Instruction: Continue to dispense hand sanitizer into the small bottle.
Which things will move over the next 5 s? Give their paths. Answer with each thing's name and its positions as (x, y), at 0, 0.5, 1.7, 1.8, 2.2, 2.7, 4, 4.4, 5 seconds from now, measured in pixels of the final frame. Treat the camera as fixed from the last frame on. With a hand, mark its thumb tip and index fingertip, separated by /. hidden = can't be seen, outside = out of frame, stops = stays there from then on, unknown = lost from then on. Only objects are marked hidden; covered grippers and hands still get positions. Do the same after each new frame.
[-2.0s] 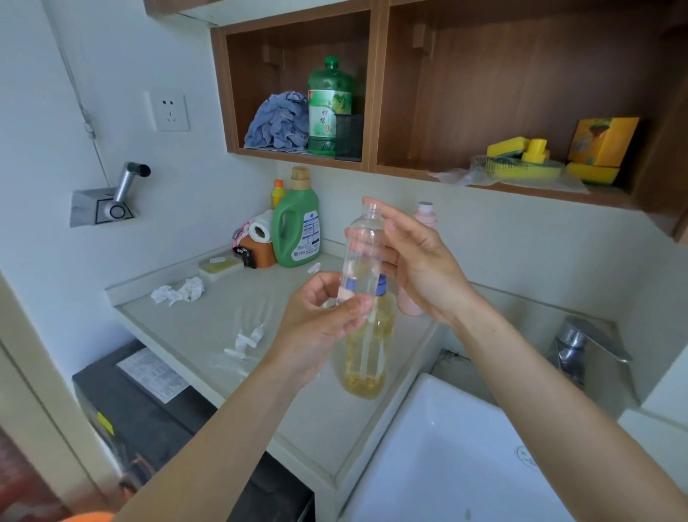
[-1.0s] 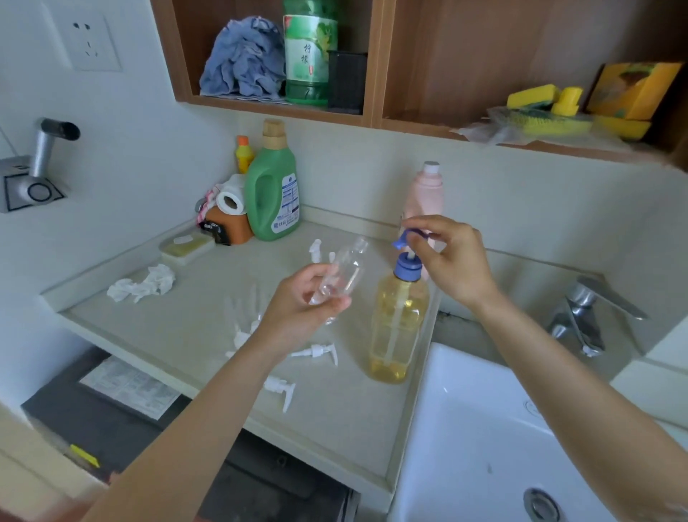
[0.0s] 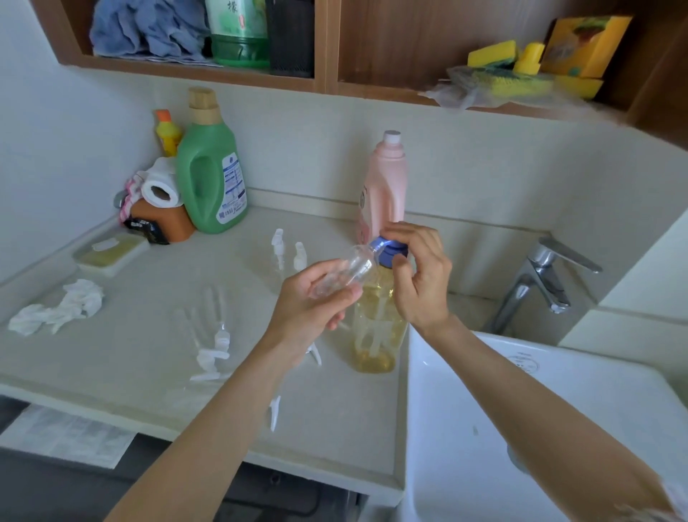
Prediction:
small clear plastic bottle: (342, 274) (344, 258) (343, 267) (342, 263) (347, 262) (344, 265) (344, 271) (347, 262) (349, 264)
blue pump head of the sanitizer bottle: (385, 245) (388, 228) (388, 247) (388, 236) (390, 229) (390, 229) (386, 244) (389, 226) (391, 234)
left hand: (360, 289)/(351, 263) (360, 273)/(351, 247) (359, 282)/(351, 254) (361, 278)/(351, 251) (365, 278)/(356, 251) (363, 280)/(350, 247) (364, 285)/(354, 259) (364, 274)/(353, 247) (365, 276)/(352, 246)
right hand: (403, 251)/(384, 236) (412, 228)/(390, 218) (404, 251)/(383, 234) (408, 239)/(387, 225) (414, 236)/(392, 222) (414, 224)/(389, 222) (410, 254)/(387, 235) (414, 218)/(387, 216) (408, 240)/(385, 227)

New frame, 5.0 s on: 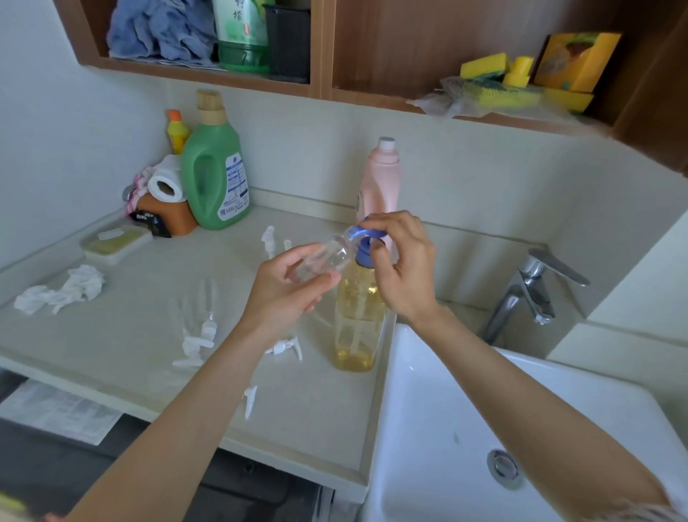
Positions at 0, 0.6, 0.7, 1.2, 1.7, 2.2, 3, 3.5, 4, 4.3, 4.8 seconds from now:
left hand: (338, 272)/(329, 243) (337, 276)/(330, 248) (340, 273)/(330, 245) (339, 277)/(333, 262) (343, 280)/(330, 249) (339, 285)/(331, 272) (340, 273)/(316, 235) (333, 273)/(322, 254) (333, 265)/(324, 248) (330, 274)/(321, 261) (332, 265)/(323, 249)
right hand: (380, 239)/(360, 227) (379, 255)/(361, 232) (377, 250)/(359, 229) (378, 244)/(359, 227) (384, 227)/(363, 216) (377, 241)/(357, 226) (363, 245)/(357, 221) (383, 245)/(360, 230) (375, 236)/(362, 222) (370, 261)/(358, 239) (367, 231)/(359, 221)

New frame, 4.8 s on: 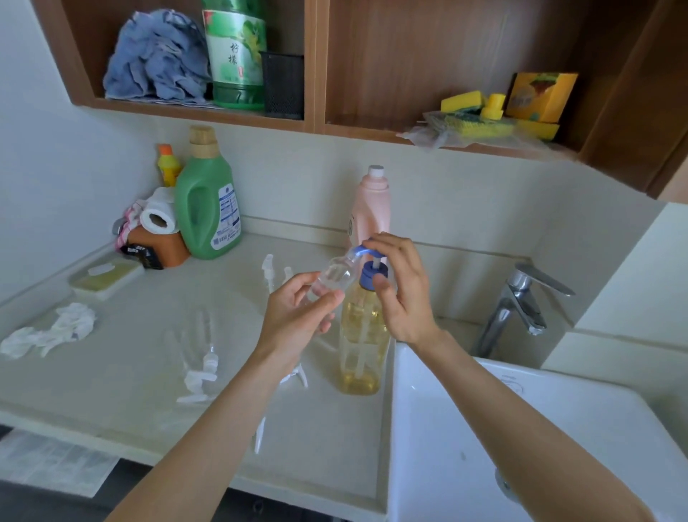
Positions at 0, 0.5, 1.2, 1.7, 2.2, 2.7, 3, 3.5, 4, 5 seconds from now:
small clear plastic bottle: (333, 279) (331, 293) (322, 295) (314, 296) (337, 298) (336, 290) stops
blue pump head of the sanitizer bottle: (368, 252) (366, 257) (376, 244) (375, 249) (370, 251) (371, 264) (371, 257) (366, 267) (371, 260) (369, 261)
left hand: (339, 291)/(328, 276) (343, 303)/(343, 302) (339, 316)/(330, 293) (333, 311)/(324, 295) (356, 313)/(340, 293) (350, 301)/(343, 282) (350, 296)/(345, 285) (353, 301)/(345, 292) (353, 298)/(343, 286) (355, 292)/(352, 292)
right hand: (373, 257)/(363, 247) (371, 278)/(360, 254) (310, 289)/(314, 279) (395, 240)/(382, 236) (395, 260)/(373, 244) (388, 272)/(366, 259) (387, 268)/(364, 253) (381, 284)/(361, 266) (391, 273)/(366, 255) (384, 273)/(360, 257)

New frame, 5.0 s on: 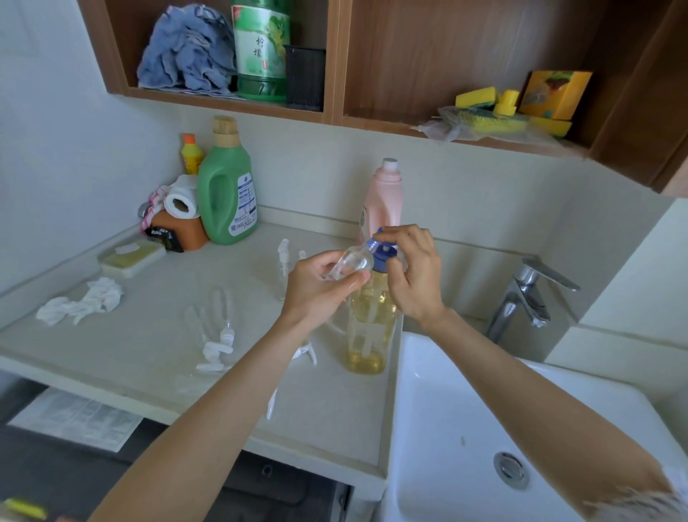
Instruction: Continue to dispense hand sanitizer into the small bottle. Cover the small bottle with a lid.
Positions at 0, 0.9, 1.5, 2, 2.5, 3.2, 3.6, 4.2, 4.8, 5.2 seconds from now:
small clear plastic bottle: (348, 266) (239, 324) (217, 349) (309, 363) (322, 379) (322, 384) (321, 382) (325, 383) (322, 382) (297, 346)
white pump lid with tube: (305, 351) (305, 351) (285, 362) (381, 298) (377, 308) (322, 344) (323, 356) (327, 365) (328, 348) (299, 315)
left hand: (366, 271)/(363, 269) (251, 329)/(243, 302) (227, 363)/(217, 333) (316, 375)/(314, 335) (334, 385)/(332, 352) (333, 374)/(335, 352) (334, 375)/(334, 353) (338, 379)/(337, 358) (340, 376)/(335, 360) (302, 335)/(292, 312)
right hand: (394, 255)/(372, 240) (292, 342)/(282, 332) (294, 363)/(279, 354) (380, 308)/(368, 295) (377, 316)/(361, 308) (305, 362)/(339, 355) (326, 361)/(327, 331) (304, 358)/(330, 345) (314, 360)/(331, 353) (292, 321)/(307, 321)

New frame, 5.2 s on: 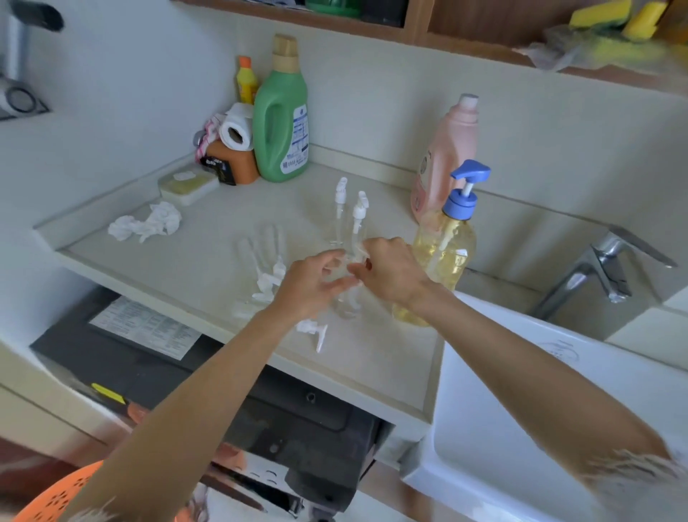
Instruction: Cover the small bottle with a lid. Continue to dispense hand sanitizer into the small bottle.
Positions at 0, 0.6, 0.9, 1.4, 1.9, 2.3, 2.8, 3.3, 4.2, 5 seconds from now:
small clear plastic bottle: (348, 288) (338, 253) (336, 256) (336, 256) (336, 256) (336, 256) (336, 256) (336, 256) hidden hidden
white pump lid with tube: (356, 256) (341, 218) stops
small clear plastic bottle: (247, 312) (275, 321) (303, 303) (335, 309) (328, 317) (329, 330) (319, 336) (288, 328) (428, 216) (456, 196)
white pump lid with tube: (311, 328) (308, 327) (329, 303) (371, 306) (360, 306) (365, 317) (356, 332) (378, 331) (367, 327) (367, 327)
left hand: (358, 277)/(348, 253) (305, 333)/(301, 307) (326, 307)/(322, 297) (344, 318)/(330, 296) (340, 320)/(331, 302) (338, 337)/(333, 314) (323, 352)/(320, 328) (293, 339)/(283, 323) (420, 236)/(410, 222) (430, 223)/(432, 198)
right hand: (350, 261)/(365, 263) (338, 222)/(349, 191) (331, 281)/(331, 267) (354, 291)/(370, 317) (352, 305)/(359, 306) (352, 329)/(353, 313) (347, 332)/(354, 330) (371, 335)/(376, 323) (474, 163)/(462, 162) (485, 176)/(462, 166)

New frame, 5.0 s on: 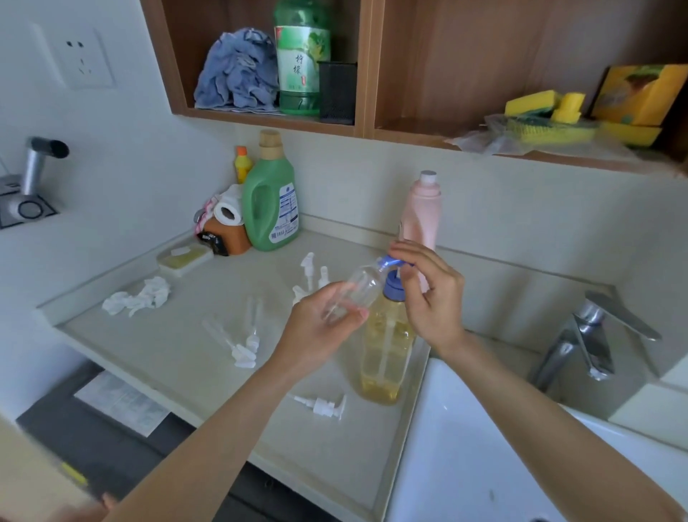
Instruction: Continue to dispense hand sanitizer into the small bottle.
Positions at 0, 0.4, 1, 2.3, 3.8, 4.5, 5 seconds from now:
blue pump head of the sanitizer bottle: (392, 262) (390, 279) (390, 273) (390, 262) (391, 264) (391, 263) (391, 270)
left hand: (364, 307)/(362, 283) (361, 320)/(350, 306) (364, 309)/(350, 288) (368, 307)/(356, 284) (364, 304)/(355, 280) (366, 306)/(359, 283) (367, 312)/(360, 289)
right hand: (412, 261)/(392, 251) (395, 276)/(384, 270) (392, 281)/(387, 265) (394, 280)/(388, 255) (396, 270)/(385, 256) (401, 277)/(390, 251) (400, 280)/(383, 262)

